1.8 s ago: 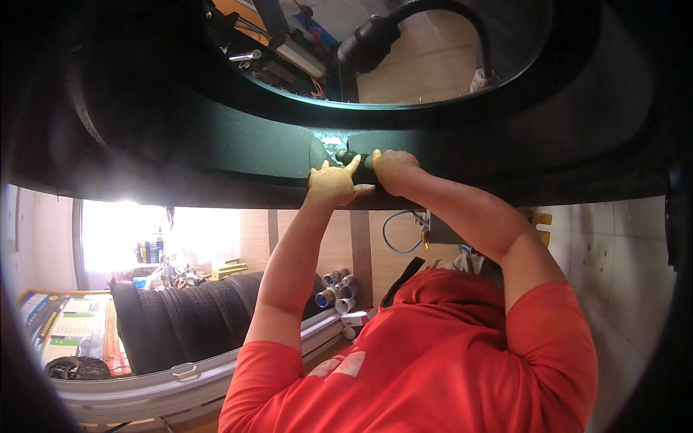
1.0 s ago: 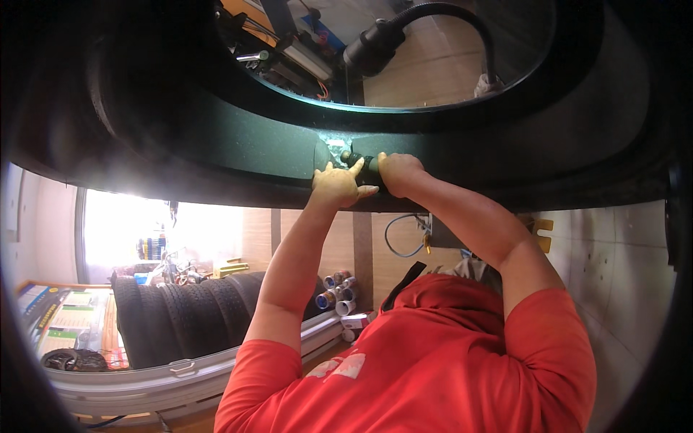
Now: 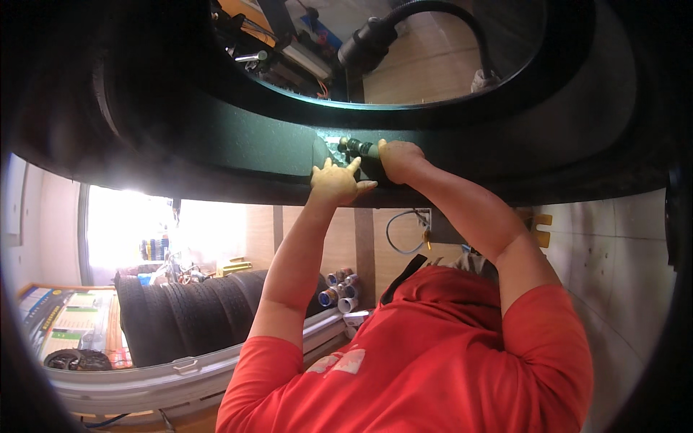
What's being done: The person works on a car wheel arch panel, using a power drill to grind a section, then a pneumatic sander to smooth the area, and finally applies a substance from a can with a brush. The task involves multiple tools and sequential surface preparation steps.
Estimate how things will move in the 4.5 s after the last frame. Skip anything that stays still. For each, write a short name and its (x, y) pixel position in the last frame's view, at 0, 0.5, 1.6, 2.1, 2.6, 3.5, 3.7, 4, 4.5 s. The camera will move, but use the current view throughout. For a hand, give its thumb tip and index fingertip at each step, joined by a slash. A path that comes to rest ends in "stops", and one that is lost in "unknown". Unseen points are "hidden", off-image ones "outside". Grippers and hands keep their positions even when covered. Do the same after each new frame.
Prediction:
black power drill with grinding bit: (363, 148) (354, 156) (356, 149) (356, 153) (354, 155) (351, 150) (347, 155) stops
left hand: (376, 185)/(357, 159) (385, 162)/(376, 150) (388, 157)/(386, 151) (387, 162)/(386, 154) (385, 160)/(382, 152) (378, 158)/(378, 149) (376, 161)/(374, 153) (374, 160)/(373, 153) (368, 164)/(368, 152)
right hand: (394, 169)/(389, 155) (396, 177)/(389, 166) (397, 173)/(394, 166) (400, 173)/(395, 169) (396, 168)/(392, 162) (390, 170)/(387, 160) (387, 170)/(384, 161) (385, 169)/(384, 161) (380, 167)/(379, 159)

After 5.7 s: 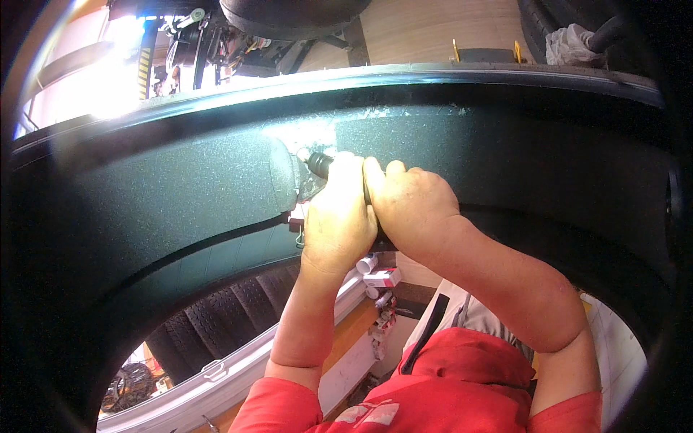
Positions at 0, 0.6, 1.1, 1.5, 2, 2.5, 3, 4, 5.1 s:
black power drill with grinding bit: (322, 165) (321, 165) (324, 168) (338, 160) (328, 166) (328, 152) (336, 152) (335, 157) (341, 161)
left hand: (367, 191)/(362, 162) (367, 190)/(364, 166) (365, 191)/(365, 166) (381, 187)/(381, 167) (370, 189)/(370, 165) (373, 176)/(373, 160) (380, 175)/(379, 162) (379, 176)/(379, 163) (387, 185)/(385, 173)
right hand: (388, 198)/(383, 171) (389, 193)/(381, 167) (387, 194)/(388, 176) (402, 192)/(397, 173) (390, 193)/(389, 176) (393, 186)/(390, 171) (403, 186)/(399, 166) (404, 185)/(402, 170) (411, 192)/(407, 175)

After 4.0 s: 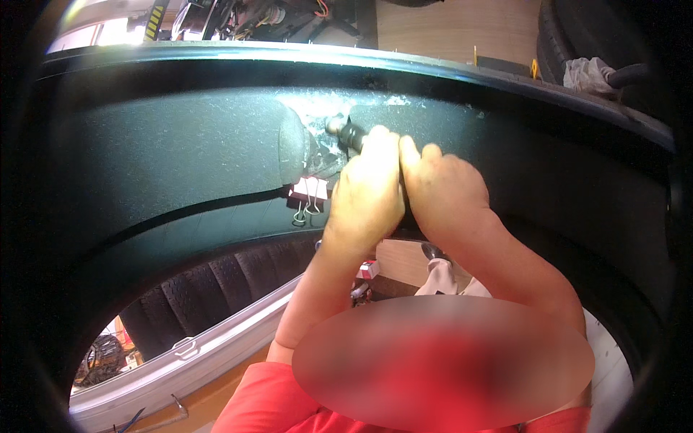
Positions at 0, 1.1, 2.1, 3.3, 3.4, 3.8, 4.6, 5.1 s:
black power drill with grinding bit: (353, 136) (359, 142) (359, 141) (354, 141) (350, 150) (352, 130) (339, 138) (332, 140)
left hand: (397, 162)/(399, 149) (402, 173)/(403, 160) (398, 174)/(401, 159) (393, 171)/(396, 157) (392, 170)/(395, 156) (389, 167)/(391, 151) (379, 165)/(381, 150) (374, 158)/(375, 142)
right hand: (418, 175)/(418, 161) (424, 184)/(422, 166) (423, 182)/(421, 166) (418, 180)/(416, 163) (417, 184)/(414, 168) (415, 174)/(413, 157) (401, 175)/(402, 156) (400, 171)/(397, 147)

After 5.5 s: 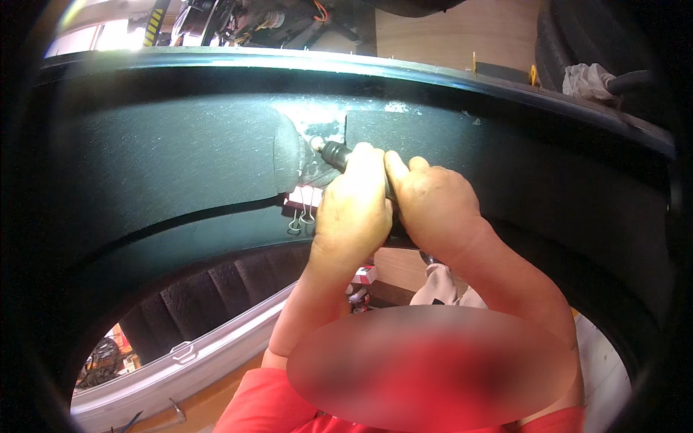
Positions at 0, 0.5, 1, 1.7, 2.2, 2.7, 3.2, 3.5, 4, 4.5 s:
black power drill with grinding bit: (337, 155) (330, 153) (334, 150) (328, 150) (345, 146) (332, 155) (337, 149) (338, 151) (327, 148) (326, 143)
left hand: (379, 187)/(383, 167) (369, 184)/(374, 163) (376, 182)/(379, 159) (380, 181)/(375, 159) (384, 184)/(389, 156) (378, 185)/(377, 165) (377, 183)/(382, 161) (389, 183)/(382, 165) (380, 182)/(372, 161) (372, 174)/(370, 152)
right hand: (402, 191)/(402, 169) (395, 192)/(390, 169) (399, 192)/(397, 165) (388, 192)/(390, 174) (408, 191)/(407, 169) (393, 198)/(392, 171) (399, 193)/(398, 171) (403, 196)/(399, 174) (387, 196)/(387, 168) (390, 190)/(389, 162)

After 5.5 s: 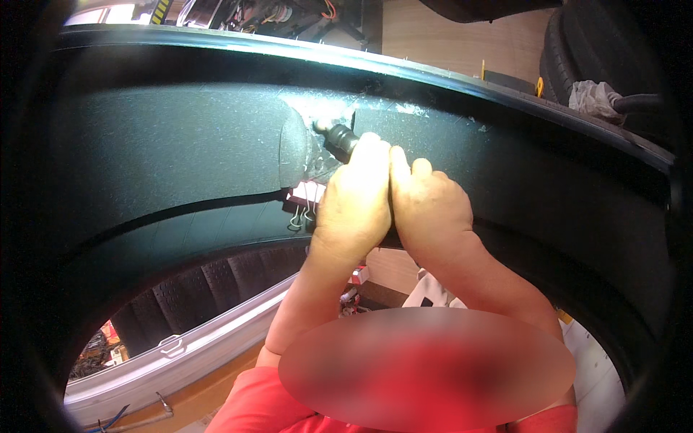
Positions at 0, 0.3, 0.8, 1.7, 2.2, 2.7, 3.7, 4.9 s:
black power drill with grinding bit: (342, 142) (350, 134) (354, 136) (351, 138) (347, 133) (362, 131) (355, 147) (367, 146)
left hand: (392, 169)/(392, 157) (396, 168)/(397, 155) (396, 166)/(396, 156) (387, 177)/(392, 165) (391, 170)/(390, 153) (405, 154)/(397, 144) (411, 166)/(406, 156) (414, 174)/(408, 162)
right hand: (409, 190)/(404, 161) (412, 185)/(411, 162) (415, 183)/(415, 167) (400, 198)/(407, 168) (404, 189)/(405, 165) (413, 181)/(414, 157) (424, 192)/(420, 177) (430, 187)/(426, 161)

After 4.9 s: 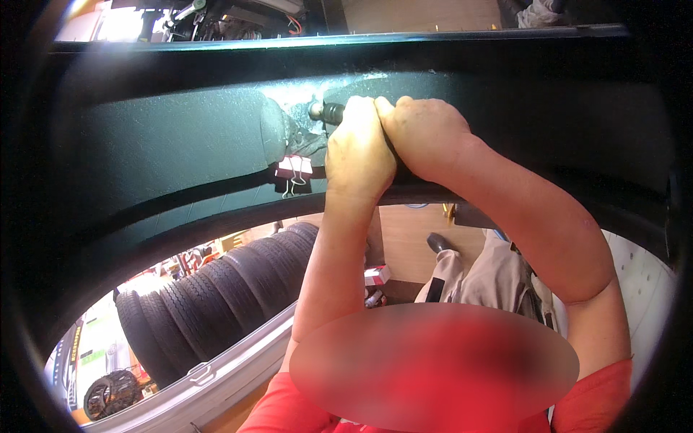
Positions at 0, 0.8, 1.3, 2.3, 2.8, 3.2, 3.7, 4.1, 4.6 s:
black power drill with grinding bit: (335, 113) (333, 120) (335, 118) (336, 117) (335, 122) (333, 123) (326, 119) (318, 123) (323, 126)
left hand: (383, 126)/(375, 116) (379, 132)/(371, 118) (379, 131)/(373, 116) (380, 133)/(376, 119) (378, 136)/(376, 122) (375, 136)/(371, 122) (370, 125)/(365, 115) (362, 129)/(360, 115) (366, 132)/(363, 122)
right hand: (403, 136)/(393, 114) (401, 138)/(396, 123) (403, 140)/(397, 123) (403, 140)/(398, 124) (404, 143)/(398, 128) (399, 142)/(394, 126) (394, 143)/(389, 126) (388, 145)/(378, 122) (389, 149)/(384, 133)

